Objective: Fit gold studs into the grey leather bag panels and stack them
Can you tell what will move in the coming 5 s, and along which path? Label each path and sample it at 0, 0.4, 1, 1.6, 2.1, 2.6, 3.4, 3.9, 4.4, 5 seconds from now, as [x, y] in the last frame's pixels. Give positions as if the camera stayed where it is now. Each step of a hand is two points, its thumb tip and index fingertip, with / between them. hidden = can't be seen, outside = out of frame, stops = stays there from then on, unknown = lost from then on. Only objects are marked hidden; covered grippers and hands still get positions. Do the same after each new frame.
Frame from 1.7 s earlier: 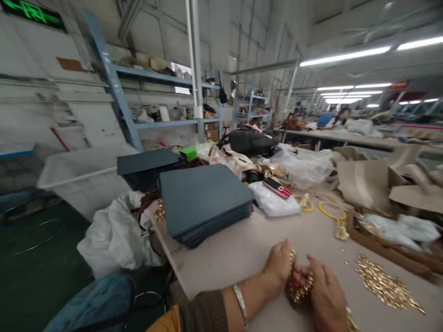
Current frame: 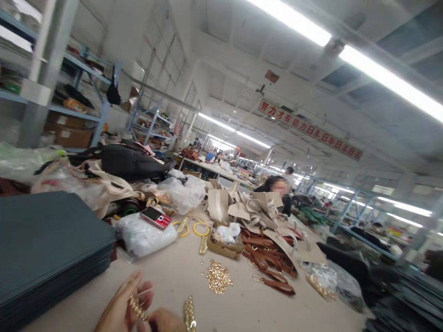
handful of gold studs: [138, 307] [139, 298] [125, 298] [127, 310] [132, 299] outside outside hidden hidden outside
short strip of gold studs: hidden hidden outside [140, 283] stops
thick strip of gold studs: [190, 314] [190, 314] [190, 314] [187, 316] [183, 256] [180, 244] stops
left hand: [143, 279]/[141, 276] [146, 285]/[140, 272] [134, 273]/[137, 275] stops

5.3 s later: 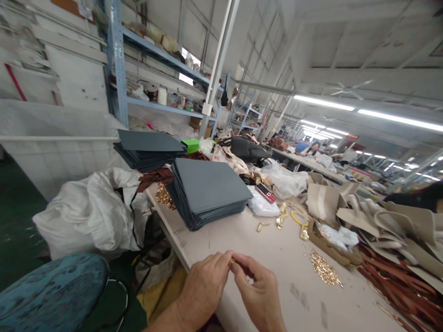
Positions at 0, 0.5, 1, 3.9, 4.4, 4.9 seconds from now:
grey leather panel: [211, 184] [211, 184] [208, 184] [277, 293] [284, 274] [280, 300]
handful of gold studs: [231, 263] [227, 260] [175, 240] hidden hidden [259, 325]
left hand: [227, 269]/[234, 258] [225, 264]/[231, 261] [192, 234]/[191, 240] unknown
right hand: [235, 265]/[229, 259] [229, 258]/[224, 258] [217, 192]/[213, 196] [302, 271]/[295, 267] [300, 249]/[302, 250] [311, 257]/[305, 259]

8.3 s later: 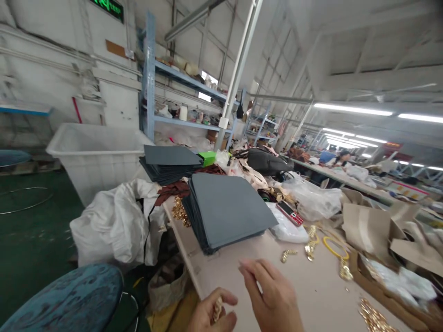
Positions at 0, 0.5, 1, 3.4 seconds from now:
grey leather panel: [228, 207] [231, 213] outside outside
handful of gold studs: hidden [189, 278] hidden outside
right hand: [247, 273]/[241, 266] [235, 267]/[228, 258] outside [327, 308]/[326, 310]

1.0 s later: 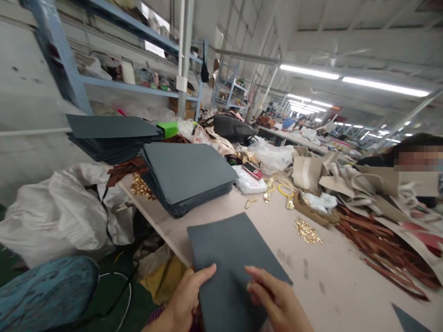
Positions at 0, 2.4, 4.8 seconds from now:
grey leather panel: [232, 267] [258, 260] hidden
left hand: [219, 265]/[217, 268] [239, 297]/[245, 273] [264, 300]/[258, 320]
right hand: [250, 288]/[242, 279] [271, 230]/[271, 232] unknown

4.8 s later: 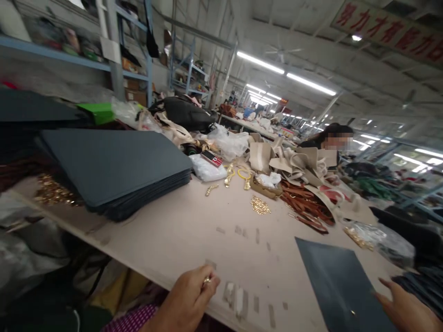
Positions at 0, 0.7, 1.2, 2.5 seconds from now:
grey leather panel: [118, 161] [118, 161] [118, 161] [168, 246]
handful of gold studs: [206, 281] [186, 268] [165, 257] hidden
left hand: [218, 274]/[213, 294] [189, 270]/[196, 274] [172, 256]/[179, 262] [151, 257]/[161, 253]

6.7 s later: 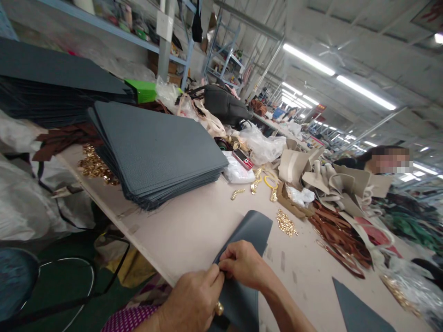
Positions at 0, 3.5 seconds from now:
handful of gold studs: [219, 308] [68, 237]
left hand: [210, 300]/[224, 286] [100, 212]/[118, 215]
right hand: [226, 267]/[221, 271] [167, 215]/[158, 192]

